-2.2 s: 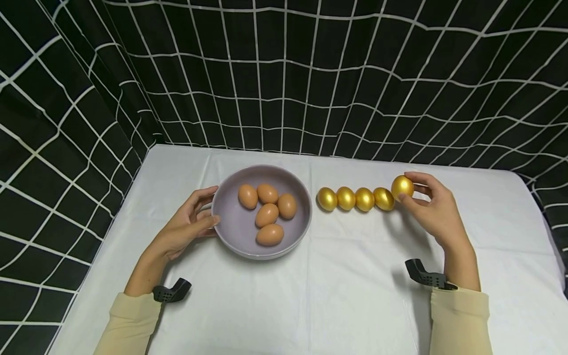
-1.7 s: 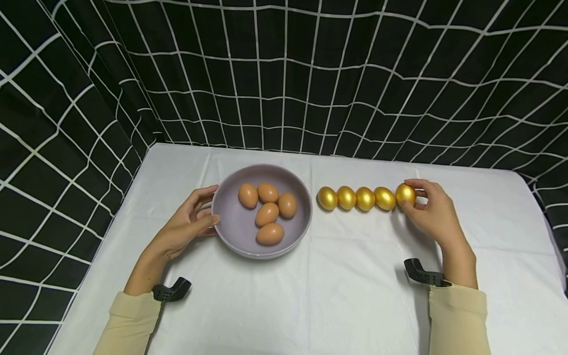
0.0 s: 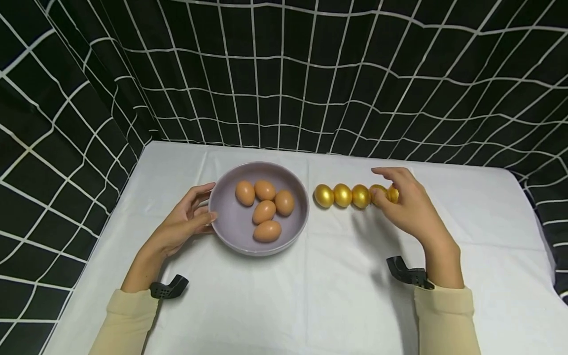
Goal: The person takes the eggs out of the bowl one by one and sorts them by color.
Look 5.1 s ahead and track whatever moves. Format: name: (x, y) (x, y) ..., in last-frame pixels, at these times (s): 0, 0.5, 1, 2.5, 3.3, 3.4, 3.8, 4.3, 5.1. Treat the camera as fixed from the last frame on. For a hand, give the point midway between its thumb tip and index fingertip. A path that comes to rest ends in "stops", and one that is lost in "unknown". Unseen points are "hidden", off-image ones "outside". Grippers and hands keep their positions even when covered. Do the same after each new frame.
brown egg: (264, 212) (264, 212) (264, 212) (253, 213) (260, 200) (267, 197) (294, 192) (323, 205) (328, 231)
right hand: (377, 180) (328, 186) (284, 203) (264, 215) (272, 200) (277, 196) (303, 189) (332, 201) (334, 225)

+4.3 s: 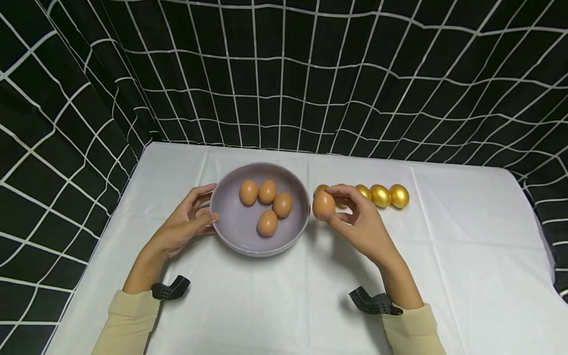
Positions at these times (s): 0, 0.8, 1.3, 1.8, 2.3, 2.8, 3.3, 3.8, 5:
brown egg: (324, 205) (329, 232) (330, 233) (327, 231) stops
brown egg: (282, 205) (282, 205) (282, 205) (282, 205) (282, 205) (282, 205) (277, 207) (275, 212) (275, 215)
right hand: (333, 201) (335, 225) (335, 226) (332, 224) (315, 208) (293, 205) (287, 206) (286, 213) (287, 213)

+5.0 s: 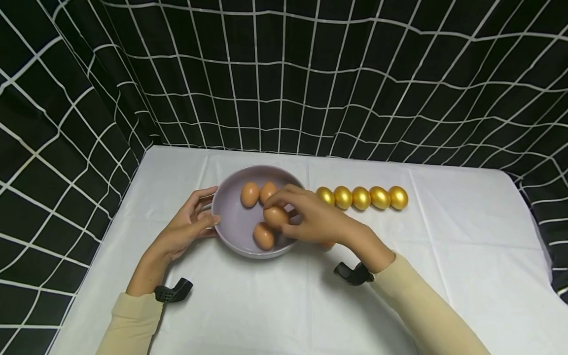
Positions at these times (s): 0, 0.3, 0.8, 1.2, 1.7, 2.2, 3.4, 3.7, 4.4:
brown egg: (276, 217) (288, 214) (320, 212) (342, 211) (349, 218) (346, 226) stops
right hand: (287, 215) (301, 212) (330, 208) (349, 205) (353, 212) (351, 217) (348, 207) (329, 197) (274, 216)

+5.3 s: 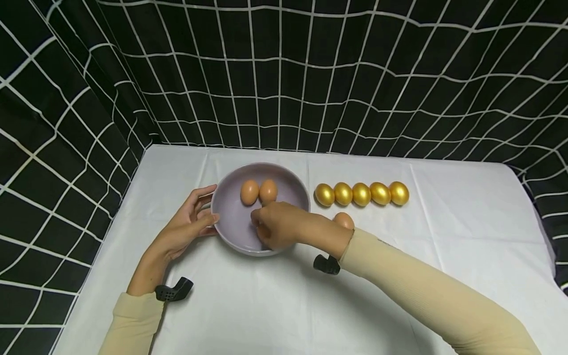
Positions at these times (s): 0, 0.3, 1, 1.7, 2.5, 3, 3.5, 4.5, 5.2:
brown egg: (264, 230) (261, 229) (265, 216) (280, 207) (331, 203) (354, 207) (366, 214) (363, 223) (364, 218)
right hand: (276, 228) (272, 227) (277, 213) (295, 203) (340, 199) (358, 201) (368, 207) (364, 216) (350, 199)

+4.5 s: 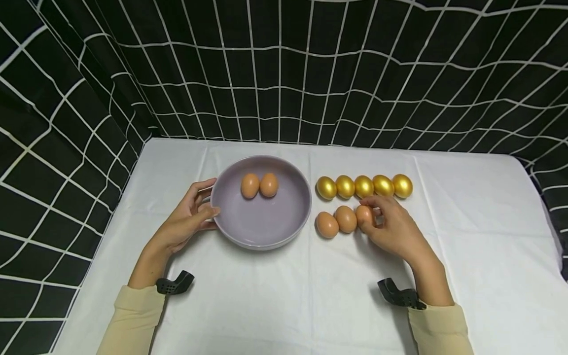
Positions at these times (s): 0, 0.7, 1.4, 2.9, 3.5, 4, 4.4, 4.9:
brown egg: (269, 185) (269, 185) (269, 185) (260, 187) (269, 186) (278, 187) (295, 185) (328, 187)
right hand: (366, 210) (352, 193) (297, 183) (274, 187) (279, 186) (289, 184) (306, 184) (339, 186)

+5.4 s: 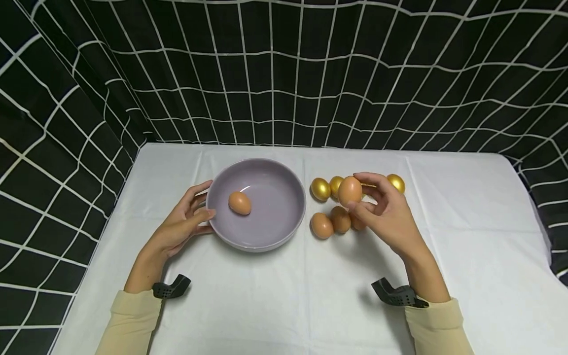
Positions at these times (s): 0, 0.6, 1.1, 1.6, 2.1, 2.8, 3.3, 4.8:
brown egg: (350, 192) (373, 196) (379, 206) (378, 212) stops
brown egg: (240, 203) (240, 203) (240, 203) (240, 203) (240, 203) (240, 203) (240, 203) (243, 190)
right hand: (357, 191) (375, 192) (380, 201) (378, 207) (378, 206) (320, 180) (271, 186) (260, 188)

